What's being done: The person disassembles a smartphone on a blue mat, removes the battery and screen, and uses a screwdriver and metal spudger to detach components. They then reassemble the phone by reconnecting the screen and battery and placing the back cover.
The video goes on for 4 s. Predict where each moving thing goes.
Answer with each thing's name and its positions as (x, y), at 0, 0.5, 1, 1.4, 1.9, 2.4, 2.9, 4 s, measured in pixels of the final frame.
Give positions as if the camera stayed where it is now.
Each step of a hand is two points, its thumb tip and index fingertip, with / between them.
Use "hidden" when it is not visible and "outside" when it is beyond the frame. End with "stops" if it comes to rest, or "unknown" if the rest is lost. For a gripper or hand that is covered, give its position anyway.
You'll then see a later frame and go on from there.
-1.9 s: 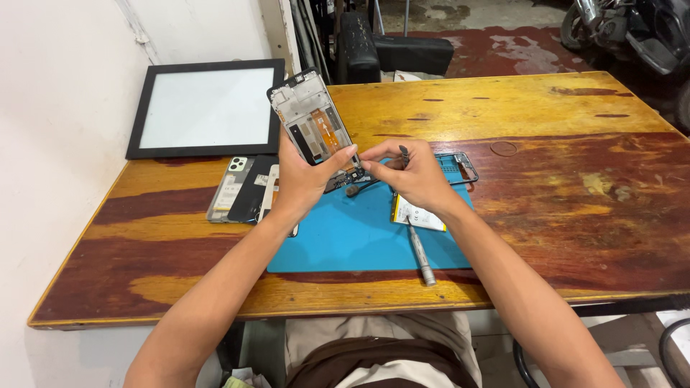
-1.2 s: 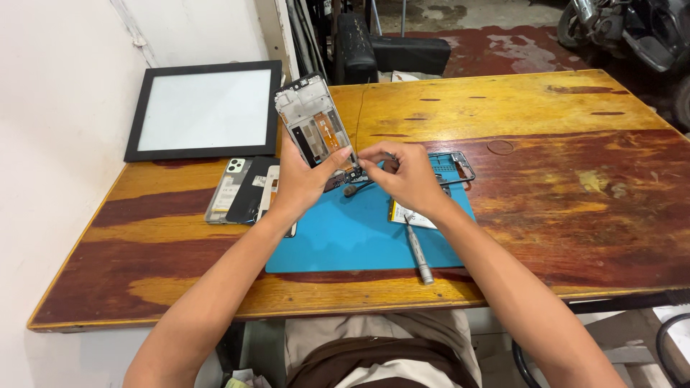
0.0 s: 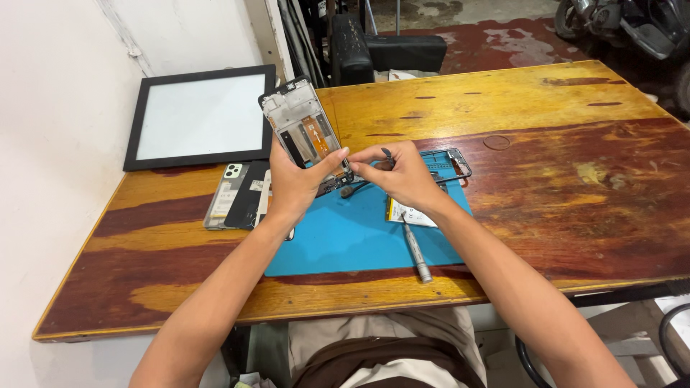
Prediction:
smartphone chassis frame: (307, 136) (306, 137) (305, 135) (306, 135) (312, 136) (312, 137) (317, 139) (323, 147)
left hand: (343, 151)/(309, 118) (343, 152)/(308, 118) (342, 151)/(307, 117) (341, 150)/(306, 115) (333, 148)/(315, 120) (336, 149)/(316, 125) (341, 154)/(324, 132) (345, 160)/(341, 152)

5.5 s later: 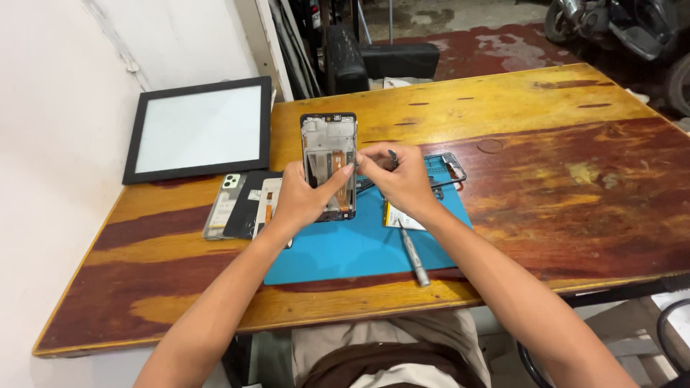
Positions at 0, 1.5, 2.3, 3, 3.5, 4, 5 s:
smartphone chassis frame: (329, 166) (315, 170) (317, 170) (320, 172) (322, 173) (310, 162) (271, 144)
metal spudger: (392, 157) (367, 166) (333, 151) (333, 151) (334, 155) (322, 173) (321, 204)
left hand: (350, 168)/(350, 164) (296, 166)/(340, 131) (280, 141)/(337, 132) (284, 141)/(340, 135) (293, 141)/(347, 138) (268, 132)/(327, 123) (226, 122)/(291, 102)
right hand: (360, 158)/(355, 157) (373, 137)/(364, 148) (348, 160)/(341, 178) (349, 158)/(343, 180) (342, 165)/(349, 184) (329, 180)/(341, 196) (324, 207)/(337, 211)

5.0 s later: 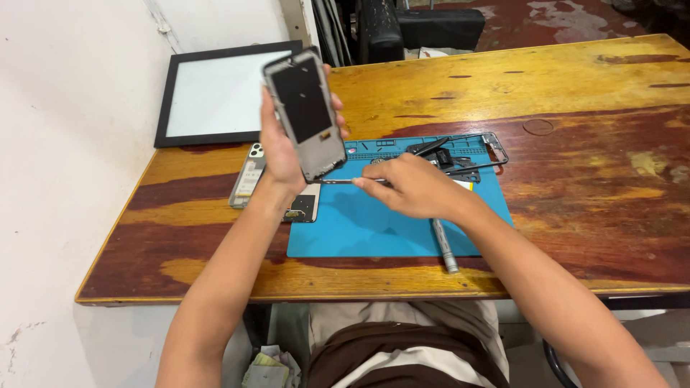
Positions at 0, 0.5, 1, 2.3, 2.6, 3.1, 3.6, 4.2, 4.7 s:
smartphone chassis frame: (305, 114) (353, 150) (356, 154) (354, 153) (356, 152) (358, 151) (352, 151) (355, 154) (359, 158)
metal spudger: (354, 181) (347, 202) (346, 204) (365, 201) (372, 200) (376, 197) (381, 118) (382, 115) (375, 115)
left hand: (260, 88)/(329, 68) (332, 112)/(380, 126) (337, 115)/(385, 132) (334, 113)/(383, 142) (338, 113)/(380, 142) (341, 115)/(376, 145) (328, 115)/(367, 133) (330, 114)/(373, 139) (345, 122)/(372, 132)
right hand: (358, 184)/(370, 190) (384, 203)/(340, 198) (384, 205)/(345, 204) (405, 198)/(365, 200) (412, 196)/(376, 199) (408, 194)/(379, 196) (412, 147)/(388, 112) (409, 144)/(388, 106) (404, 159)/(383, 111)

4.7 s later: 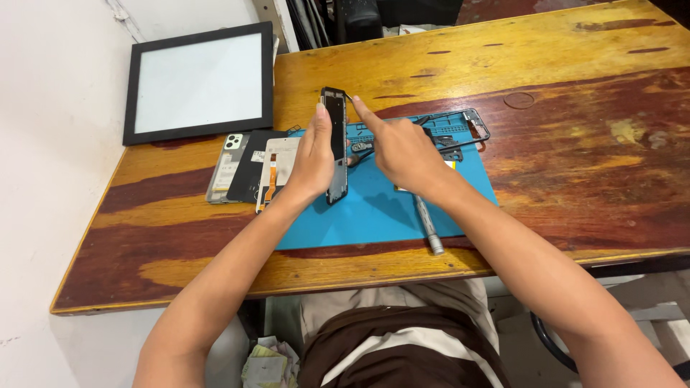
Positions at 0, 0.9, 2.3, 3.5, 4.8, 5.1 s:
metal spudger: (350, 98) (345, 146) (347, 175) (344, 165) (345, 163) (350, 159)
left hand: (319, 108)/(349, 117) (306, 110)/(332, 118) (304, 107)/(336, 132) (309, 111)/(320, 114) (309, 108)/(322, 118) (310, 110)/(328, 123)
right hand: (383, 143)/(359, 93) (374, 172)/(345, 141) (368, 200)/(355, 166) (361, 194)/(351, 156) (360, 187)/(348, 148) (367, 184)/(351, 141)

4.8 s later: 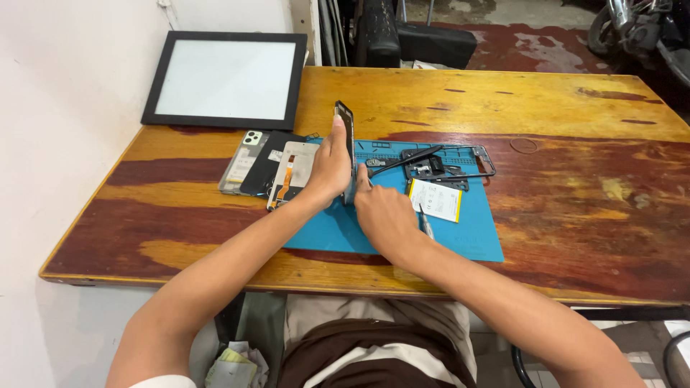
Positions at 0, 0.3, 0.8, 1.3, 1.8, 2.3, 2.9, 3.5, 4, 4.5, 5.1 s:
smartphone chassis frame: (348, 151) (351, 153) (352, 158) (360, 162) (362, 162) (355, 161) (357, 159) (361, 160) (361, 160) (361, 159) (356, 151)
metal spudger: (361, 176) (367, 173) (371, 164) (374, 134) (382, 140) (365, 171) (363, 204) (377, 209) (360, 191) (371, 167) (370, 156)
left hand: (337, 120)/(344, 132) (338, 122)/(348, 137) (343, 127)/(348, 127) (354, 130)/(365, 139) (356, 133)/(366, 141) (347, 128)/(351, 126) (348, 126)/(358, 129) (351, 124)/(387, 141) (349, 127)/(385, 142) (350, 124)/(391, 148) (341, 115)/(383, 138)
right hand: (371, 200)/(366, 163) (379, 198)/(370, 157) (380, 189)/(372, 146) (388, 168)/(380, 122) (389, 164)/(381, 118) (387, 200)/(369, 160) (389, 221)/(363, 204) (389, 217)/(387, 216) (365, 208)/(370, 209) (363, 182)/(367, 180) (369, 165)/(372, 175)

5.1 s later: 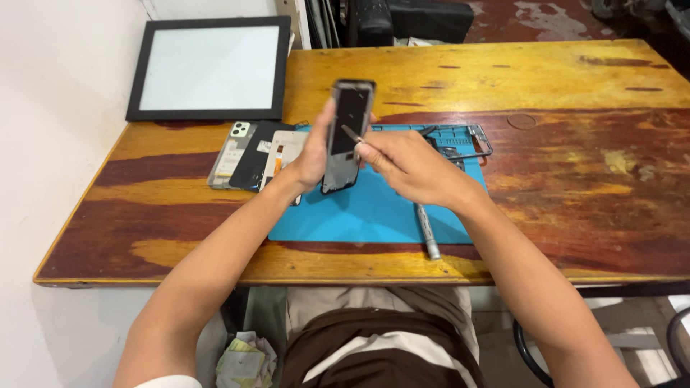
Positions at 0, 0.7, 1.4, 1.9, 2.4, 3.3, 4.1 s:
smartphone chassis frame: (347, 136) (333, 121) (341, 133) (342, 133) (344, 133) (346, 135) (361, 149)
metal spudger: (360, 140) (370, 156) (357, 177) (354, 184) (353, 187) (347, 190) (374, 119)
left hand: (328, 98)/(374, 119) (308, 86)/(348, 99) (331, 98)/(355, 128) (332, 98)/(357, 128) (332, 99)/(357, 127) (334, 101)/(359, 128) (339, 108)/(383, 135)
right hand: (360, 149)/(364, 159) (370, 160)/(362, 153) (367, 182)/(359, 176) (363, 188)/(357, 186) (359, 189)/(357, 190) (349, 197)/(353, 195) (373, 128)/(359, 96)

